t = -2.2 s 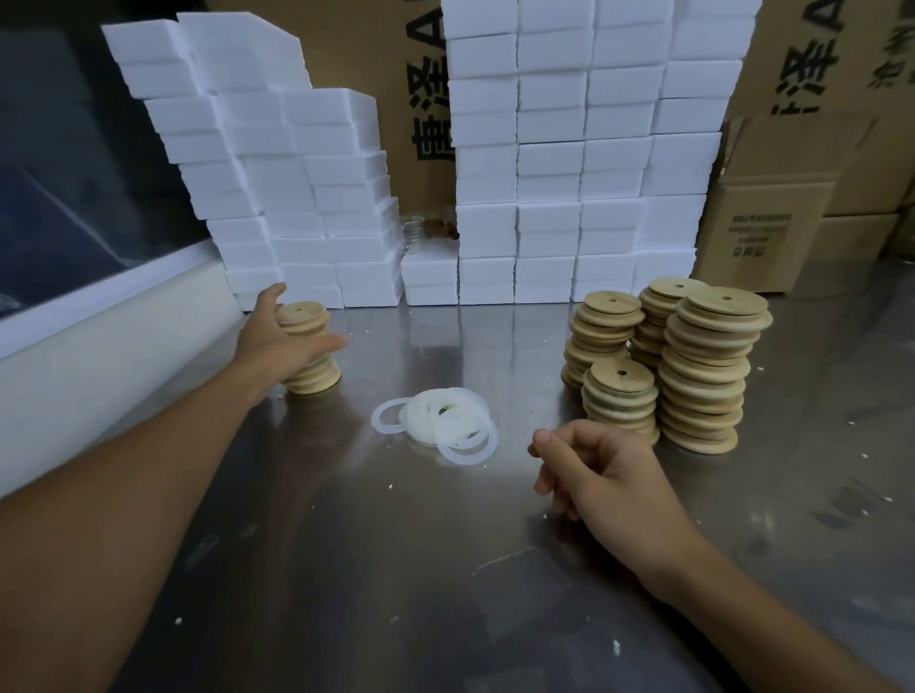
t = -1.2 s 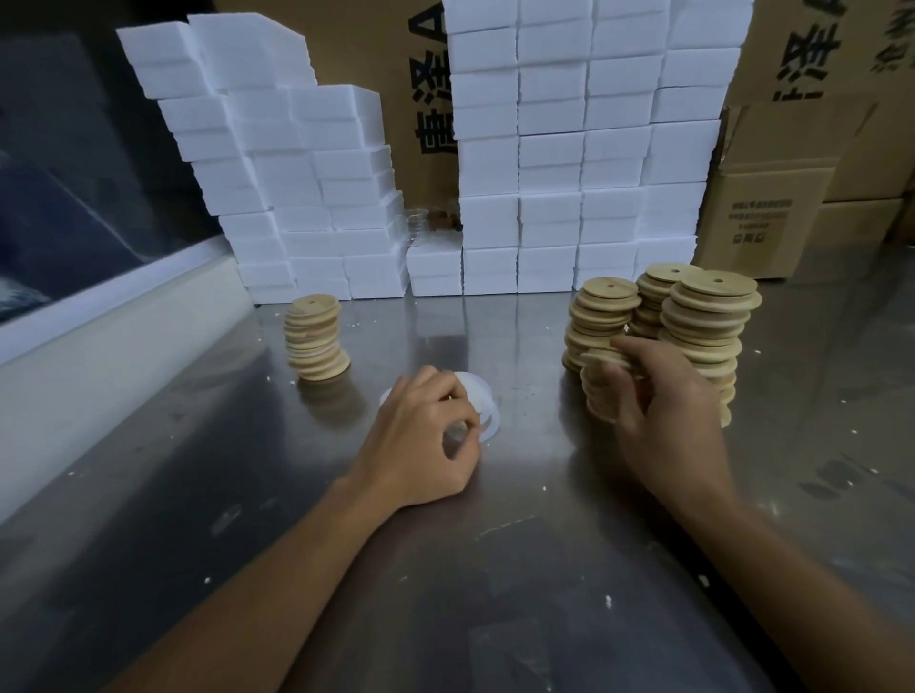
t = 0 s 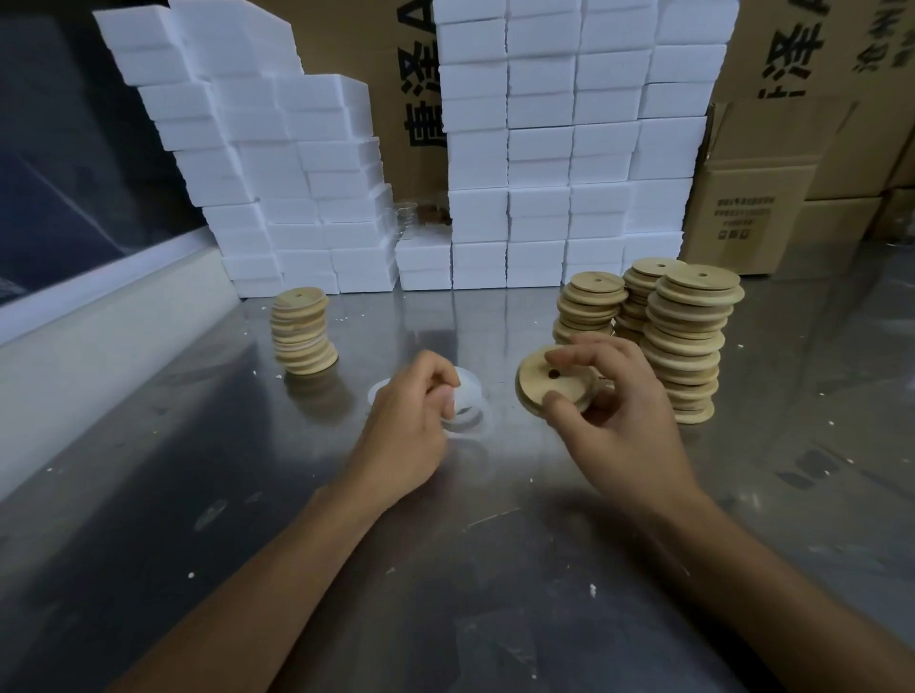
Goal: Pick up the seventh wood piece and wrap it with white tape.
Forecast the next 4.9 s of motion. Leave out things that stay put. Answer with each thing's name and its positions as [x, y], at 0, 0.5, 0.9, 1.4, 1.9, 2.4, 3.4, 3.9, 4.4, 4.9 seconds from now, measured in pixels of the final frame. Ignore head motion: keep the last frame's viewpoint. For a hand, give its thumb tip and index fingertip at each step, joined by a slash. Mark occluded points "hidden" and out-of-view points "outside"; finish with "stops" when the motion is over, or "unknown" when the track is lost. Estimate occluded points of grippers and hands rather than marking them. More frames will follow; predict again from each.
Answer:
round wooden disc with hole: [553, 381] [532, 396] [509, 430] [520, 428] [522, 432] [511, 420] [510, 423] [511, 423] [507, 406] [510, 410]
translucent white ring: [460, 404] [503, 408] [506, 431] [517, 429] [518, 431] [512, 424] [513, 430] [513, 433] [507, 413] [512, 415]
left hand: [437, 389]/[455, 393] [487, 398]/[496, 397] [494, 390]/[491, 401] [503, 386]/[507, 389] [504, 394]/[502, 389] [502, 391]/[513, 379] [508, 397]/[508, 389] [502, 402]/[499, 405] [486, 391]/[480, 394] [485, 394]/[482, 397]
right hand: [550, 396]/[547, 363] [548, 373]/[528, 382] [522, 393]/[517, 405] [534, 384]/[533, 396] [530, 388]/[530, 399] [533, 400]/[530, 400] [533, 406]/[533, 408] [534, 412]/[532, 411] [541, 398]/[540, 408] [550, 413]/[548, 415]

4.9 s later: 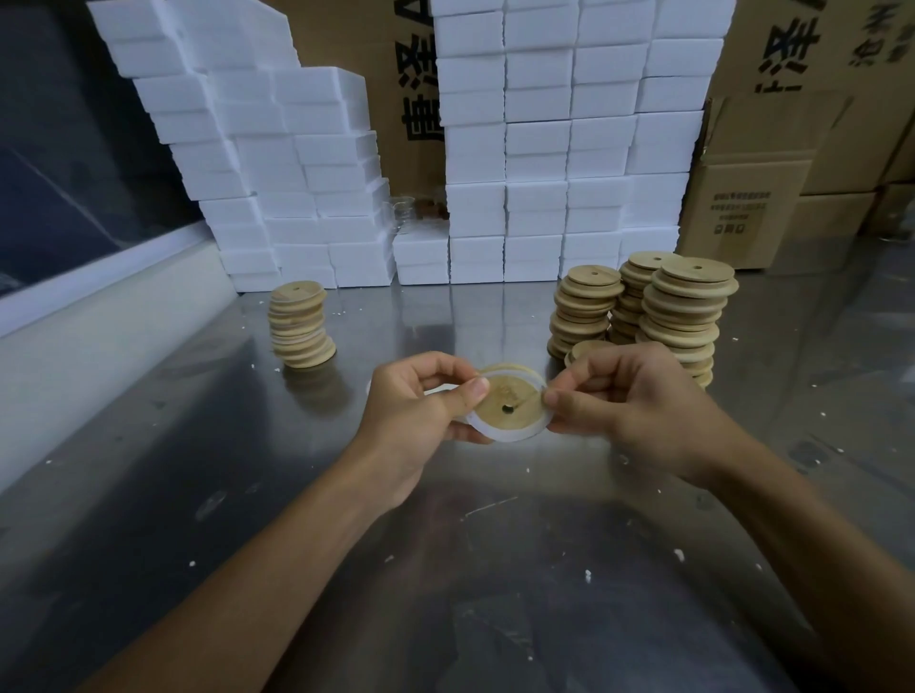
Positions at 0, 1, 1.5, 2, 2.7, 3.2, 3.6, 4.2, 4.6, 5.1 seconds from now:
round wooden disc with hole: [508, 400] [501, 415] [488, 407] [489, 388] [493, 412] [495, 398] [494, 396] [491, 404] [489, 407] [484, 409]
translucent white ring: [509, 406] [501, 415] [489, 406] [490, 388] [495, 419] [498, 403] [498, 399] [495, 407] [493, 408] [487, 411]
left hand: [483, 385]/[479, 388] [502, 392]/[506, 361] [488, 385]/[493, 368] [481, 370]/[480, 361] [512, 407]/[511, 386] [502, 393]/[498, 373] [503, 391]/[488, 373] [504, 400]/[499, 377] [495, 404]/[500, 378] [500, 410]/[500, 383]
right hand: [546, 403]/[545, 406] [528, 401]/[527, 402] [528, 414]/[528, 421] [525, 403]/[526, 411] [533, 409]/[533, 415] [528, 397]/[536, 402] [531, 391]/[531, 397] [536, 399]/[537, 407] [539, 397]/[538, 408] [530, 405]/[530, 413]

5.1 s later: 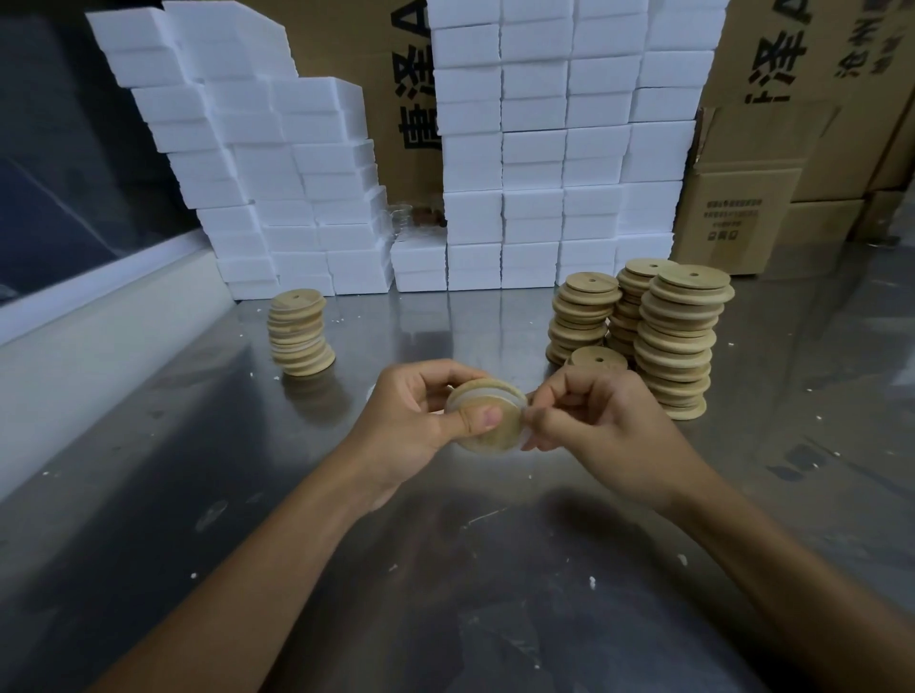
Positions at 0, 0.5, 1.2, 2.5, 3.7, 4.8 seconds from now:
round wooden disc with hole: [486, 416] [486, 418] [493, 403] [507, 405] [509, 383] [459, 364]
translucent white ring: [489, 419] [487, 419] [494, 403] [507, 404] [509, 388] [459, 369]
left hand: [502, 418]/[502, 390] [506, 420]/[505, 395] [500, 402]/[485, 384] [504, 413]/[493, 383] [512, 414]/[496, 349] [465, 384]/[441, 347]
right hand: [532, 412]/[531, 420] [525, 406]/[523, 417] [535, 394]/[531, 406] [540, 385]/[538, 391] [510, 431]/[523, 352] [534, 381]/[536, 355]

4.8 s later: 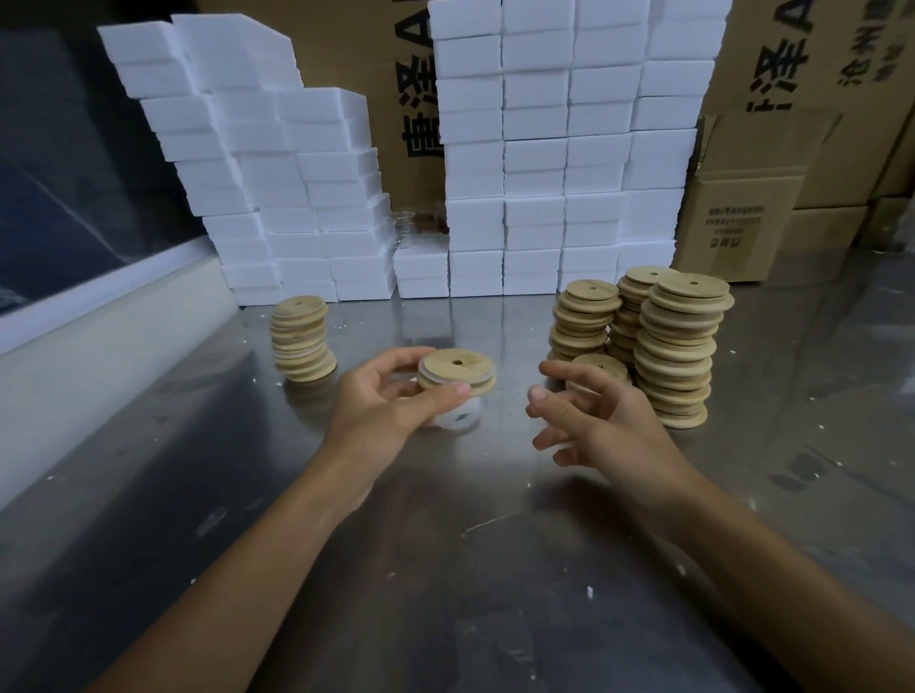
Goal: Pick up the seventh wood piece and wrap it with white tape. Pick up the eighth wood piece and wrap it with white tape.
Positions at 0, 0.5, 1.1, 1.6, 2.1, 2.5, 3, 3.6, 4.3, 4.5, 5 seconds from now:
round wooden disc with hole: [457, 372] [307, 279] [301, 298] [296, 299] stops
translucent white ring: [457, 377] [307, 285] [301, 304] [296, 305] stops
round wooden disc with hole: [598, 370] [598, 370] [598, 370] [598, 370] [598, 370] [590, 379] [588, 389] [583, 403] [581, 405] [581, 405] [558, 398]
translucent white ring: hidden [451, 400] [451, 400] [451, 400] [451, 400] [453, 402] [452, 405] [441, 393] [451, 423] [448, 418] [481, 383]
left hand: [464, 392]/[441, 354] [326, 283]/[285, 265] [314, 295]/[273, 285] [326, 307]/[284, 280] [348, 357]/[317, 329] [452, 422]/[447, 397] [445, 413]/[444, 410] [419, 385]/[425, 390] [422, 429]/[438, 411] [424, 423]/[434, 414] [452, 372]/[460, 377]
right hand: [533, 389]/[536, 362] [545, 395]/[536, 412] [539, 398]/[531, 413] [539, 395]/[531, 410] [553, 385]/[551, 377] [579, 401]/[589, 365] [560, 413]/[586, 392] [546, 432]/[575, 367] [540, 433]/[573, 366] [540, 432]/[573, 367] [521, 429]/[542, 355]

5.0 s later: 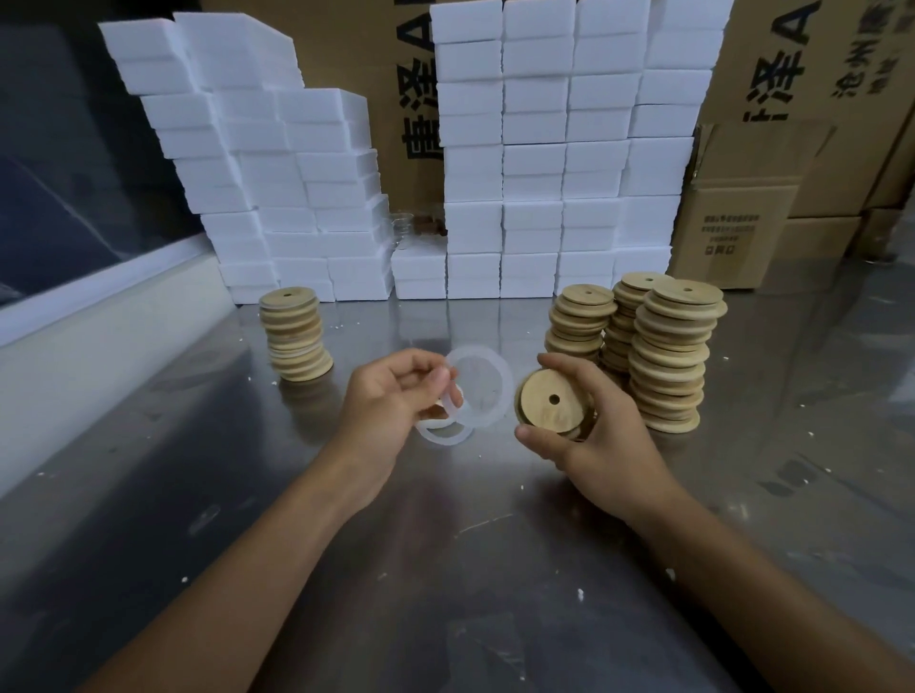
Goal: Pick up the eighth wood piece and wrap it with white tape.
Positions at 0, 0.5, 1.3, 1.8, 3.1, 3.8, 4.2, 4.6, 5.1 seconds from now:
round wooden disc with hole: [552, 402] [504, 429] [514, 433] [517, 430] [512, 430] [514, 432] [514, 436] [518, 439] [500, 421]
translucent white ring: [476, 386] [514, 426] [518, 434] [516, 427] [510, 428] [511, 430] [511, 436] [514, 439] [498, 421]
left hand: [447, 374]/[455, 380] [487, 400]/[494, 409] [506, 412]/[511, 389] [507, 405]/[515, 389] [500, 396]/[496, 403] [503, 400]/[495, 408] [499, 408]/[493, 415] [514, 415]/[526, 409] [499, 399]/[510, 381]
right hand: [515, 432]/[537, 358] [499, 474]/[491, 383] [524, 403]/[521, 403] [532, 397]/[529, 399] [532, 402]/[528, 408] [535, 406]/[533, 411] [535, 417]/[538, 426] [538, 417]/[537, 424] [535, 411]/[533, 421]

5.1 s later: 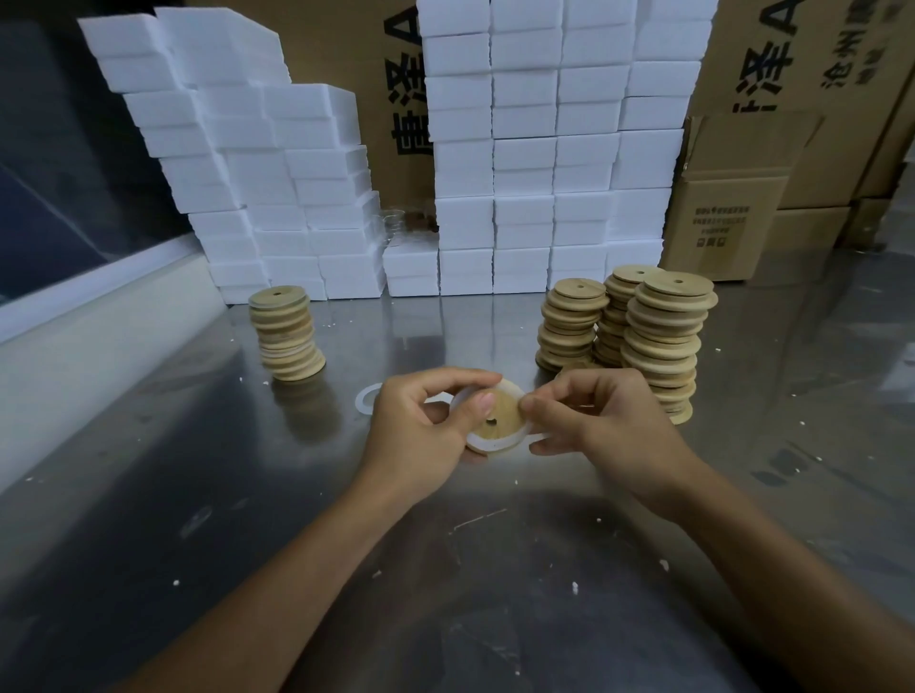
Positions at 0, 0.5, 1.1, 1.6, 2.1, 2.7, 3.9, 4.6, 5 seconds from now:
round wooden disc with hole: [492, 416] [488, 408] [497, 432] [489, 421] [486, 412] [478, 402] [501, 423] [496, 405] [492, 421]
translucent white ring: [490, 416] [490, 405] [496, 430] [489, 421] [486, 408] [479, 399] [504, 424] [497, 404] [496, 420]
left hand: [491, 394]/[502, 376] [480, 385]/[490, 371] [493, 410]/[500, 400] [484, 400]/[493, 390] [479, 387]/[488, 368] [468, 378]/[479, 362] [487, 407]/[498, 393] [488, 390]/[476, 385] [491, 402]/[475, 397]
right hand: [527, 406]/[526, 415] [523, 402]/[524, 412] [518, 409]/[520, 414] [524, 418]/[519, 419] [517, 410]/[516, 417] [512, 414]/[514, 415] [540, 429]/[546, 432] [530, 397]/[528, 407] [529, 429]/[536, 429]

